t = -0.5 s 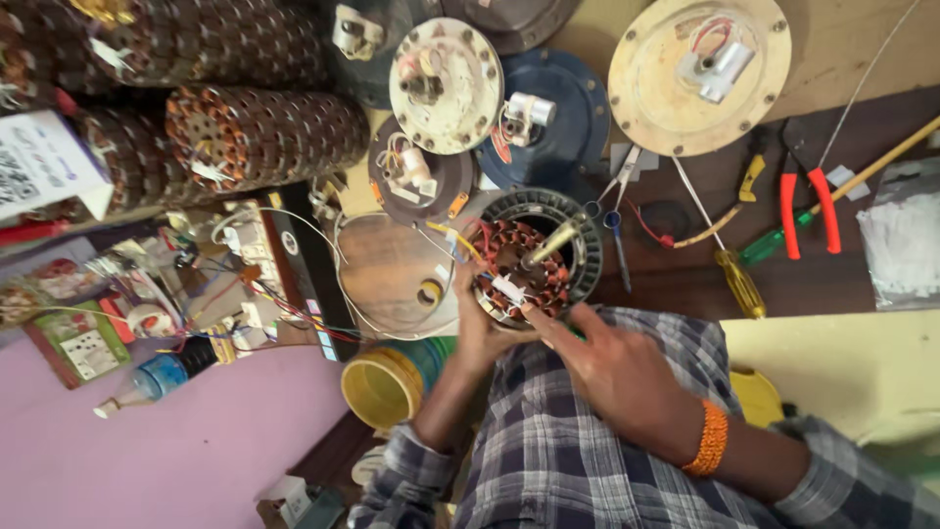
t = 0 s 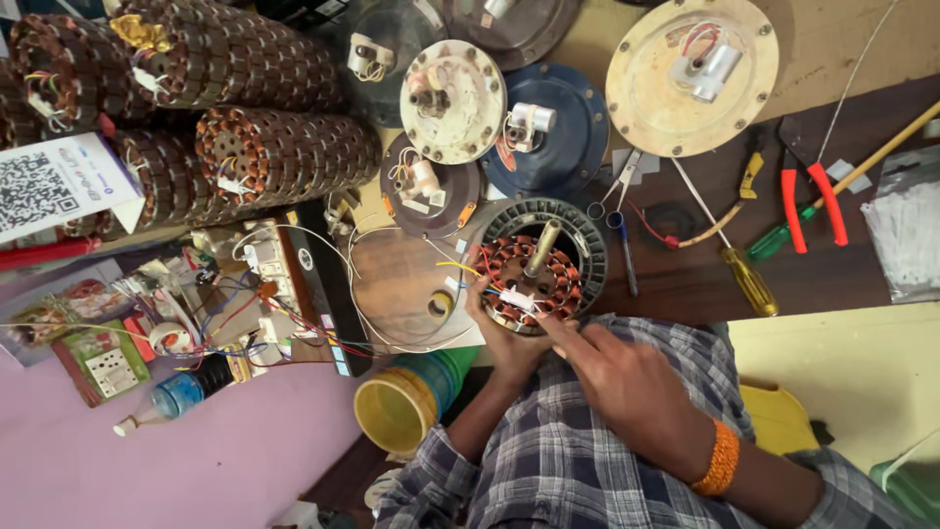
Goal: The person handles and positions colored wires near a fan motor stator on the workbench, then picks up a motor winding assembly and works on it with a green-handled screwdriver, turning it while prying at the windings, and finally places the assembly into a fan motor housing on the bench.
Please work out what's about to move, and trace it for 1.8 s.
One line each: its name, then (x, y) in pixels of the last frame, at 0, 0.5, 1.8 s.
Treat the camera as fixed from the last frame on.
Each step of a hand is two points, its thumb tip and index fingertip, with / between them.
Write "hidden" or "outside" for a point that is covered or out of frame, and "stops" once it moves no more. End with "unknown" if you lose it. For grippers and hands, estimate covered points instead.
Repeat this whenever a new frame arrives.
copper-wound motor stator with shaft and wires: (526, 279) (509, 272) (503, 344)
small green-handled screwdriver: (570, 326) (628, 295) hidden
left hand: (582, 316)/(484, 269) (538, 329)/(458, 238) (531, 354)/(485, 325)
right hand: (583, 362)/(547, 309) (640, 308)/(617, 269) (592, 224)/(579, 195)

